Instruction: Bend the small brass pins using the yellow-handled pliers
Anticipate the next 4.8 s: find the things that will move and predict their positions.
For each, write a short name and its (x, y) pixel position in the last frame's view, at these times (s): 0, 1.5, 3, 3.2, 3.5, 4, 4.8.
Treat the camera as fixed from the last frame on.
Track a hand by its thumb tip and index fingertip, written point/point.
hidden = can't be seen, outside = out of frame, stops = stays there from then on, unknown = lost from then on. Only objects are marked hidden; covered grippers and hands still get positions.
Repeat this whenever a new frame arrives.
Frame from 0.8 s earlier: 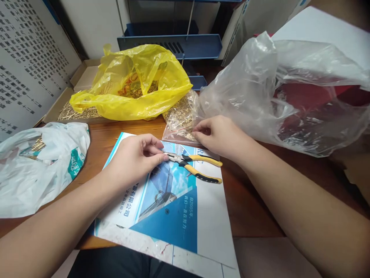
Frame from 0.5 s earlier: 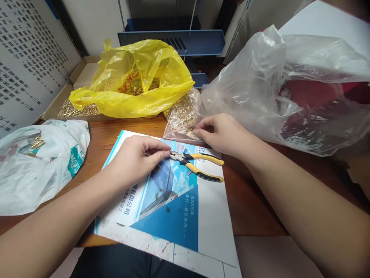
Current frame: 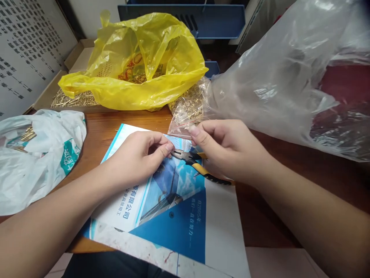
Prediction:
left hand: (176, 146)/(171, 160) (180, 152)/(174, 167) (181, 151)/(178, 165) (177, 148)/(177, 162) (177, 148)/(175, 162) (183, 143)/(168, 163) (175, 148)/(168, 162)
right hand: (183, 130)/(205, 151) (175, 146)/(181, 164) (164, 143)/(181, 160) (162, 143)/(182, 160) (164, 136)/(183, 158) (178, 126)/(198, 154) (176, 142)/(190, 161)

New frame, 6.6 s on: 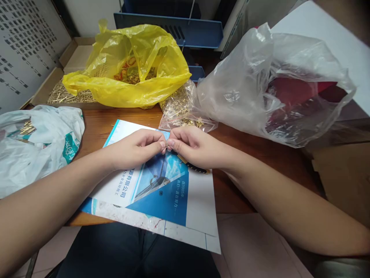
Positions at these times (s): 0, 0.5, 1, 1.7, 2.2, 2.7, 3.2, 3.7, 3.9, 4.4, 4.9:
left hand: (171, 147)/(161, 155) (170, 143)/(163, 154) (169, 143)/(164, 154) (171, 147)/(163, 154) (169, 150)/(163, 157) (169, 146)/(163, 156) (170, 144)/(164, 154) (169, 139)/(164, 151) stops
right hand: (163, 146)/(174, 151) (162, 143)/(174, 151) (161, 142)/(174, 151) (162, 144)/(173, 152) (166, 147)/(175, 153) (164, 142)/(178, 152) (163, 144)/(174, 153) (164, 137)/(173, 149) (163, 136)/(176, 148) (161, 134)/(174, 147) (158, 130)/(177, 147)

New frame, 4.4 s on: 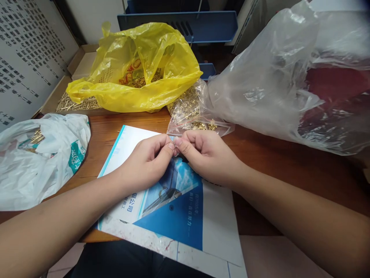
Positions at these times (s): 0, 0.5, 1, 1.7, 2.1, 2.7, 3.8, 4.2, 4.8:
small brass pin: (175, 146) (177, 147) (175, 145) (177, 147) (178, 152) (177, 157) (180, 149) (180, 150) (178, 152)
left hand: (178, 144)/(173, 158) (180, 144)/(173, 157) (175, 147)/(168, 155) (175, 147)/(174, 154) (175, 152)/(176, 157) (171, 159)/(171, 166) (181, 151)/(176, 162) (181, 151)/(176, 163) (180, 155)/(174, 164)
right hand: (170, 141)/(186, 156) (167, 139)/(188, 156) (187, 133)/(190, 140) (182, 147)/(184, 156) (181, 152)/(185, 162) (178, 159)/(185, 169) (179, 145)/(190, 161) (178, 145)/(190, 162) (176, 149)/(187, 163)

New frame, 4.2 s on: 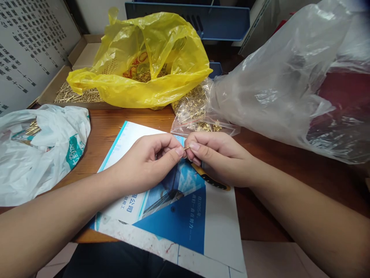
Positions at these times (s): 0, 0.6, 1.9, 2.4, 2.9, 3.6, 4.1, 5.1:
small brass pin: (186, 149) (184, 152) (180, 151) (181, 152) (183, 149) (183, 150) (179, 153) (182, 145)
left hand: (188, 151)/(181, 163) (187, 155)/(179, 164) (184, 154)/(177, 164) (185, 158)/(176, 164) (192, 156)/(181, 164) (190, 159)/(178, 164) (188, 164)/(173, 165) (187, 139)/(184, 154)
right hand: (186, 144)/(196, 162) (182, 148)/(193, 164) (183, 150)/(194, 168) (183, 150)/(196, 166) (182, 146)/(197, 164) (179, 149)/(194, 165) (179, 156)/(192, 169) (182, 144)/(185, 164)

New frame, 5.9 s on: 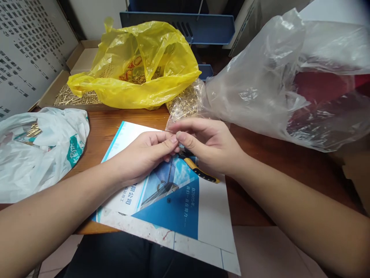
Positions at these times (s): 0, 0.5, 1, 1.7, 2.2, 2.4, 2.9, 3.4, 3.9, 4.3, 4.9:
left hand: (189, 139)/(176, 154) (186, 139)/(179, 149) (180, 132)/(174, 144) (183, 133)/(175, 148) (183, 133)/(178, 145) (180, 133)/(177, 146) (179, 131)/(177, 147) (175, 128)/(173, 144) (171, 130)/(157, 154) (173, 134)/(164, 151) (175, 140)/(165, 158)
right hand: (175, 137)/(171, 135) (180, 132)/(186, 132) (179, 139)/(171, 140) (178, 143)/(174, 134) (180, 143)/(177, 137) (178, 142)/(178, 138) (176, 145)/(181, 141) (178, 138)/(178, 135) (180, 133)/(184, 146) (179, 137)/(200, 149) (183, 145)/(186, 151)

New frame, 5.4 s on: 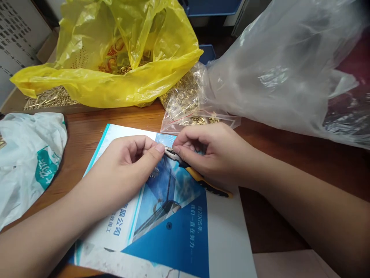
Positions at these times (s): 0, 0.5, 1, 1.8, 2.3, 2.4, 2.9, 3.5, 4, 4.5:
small brass pin: hidden hidden hidden (158, 147) (158, 146) (159, 146) (173, 144) (153, 139) (158, 145) (158, 148)
left hand: (171, 147)/(155, 167) (168, 148)/(155, 167) (172, 153)/(155, 166) (162, 143)/(164, 147) (160, 141)/(159, 148) (160, 142)/(158, 144) (170, 147)/(177, 133) (154, 137)/(157, 141) (157, 144)/(160, 148) (156, 147)/(162, 149)
right hand: (179, 151)/(178, 157) (181, 151)/(181, 158) (182, 149)/(181, 157) (185, 142)/(184, 149) (184, 144)/(184, 150) (183, 144)/(183, 150) (182, 146)/(180, 152) (184, 159)/(190, 174) (203, 196)/(200, 209) (195, 193)/(197, 200)

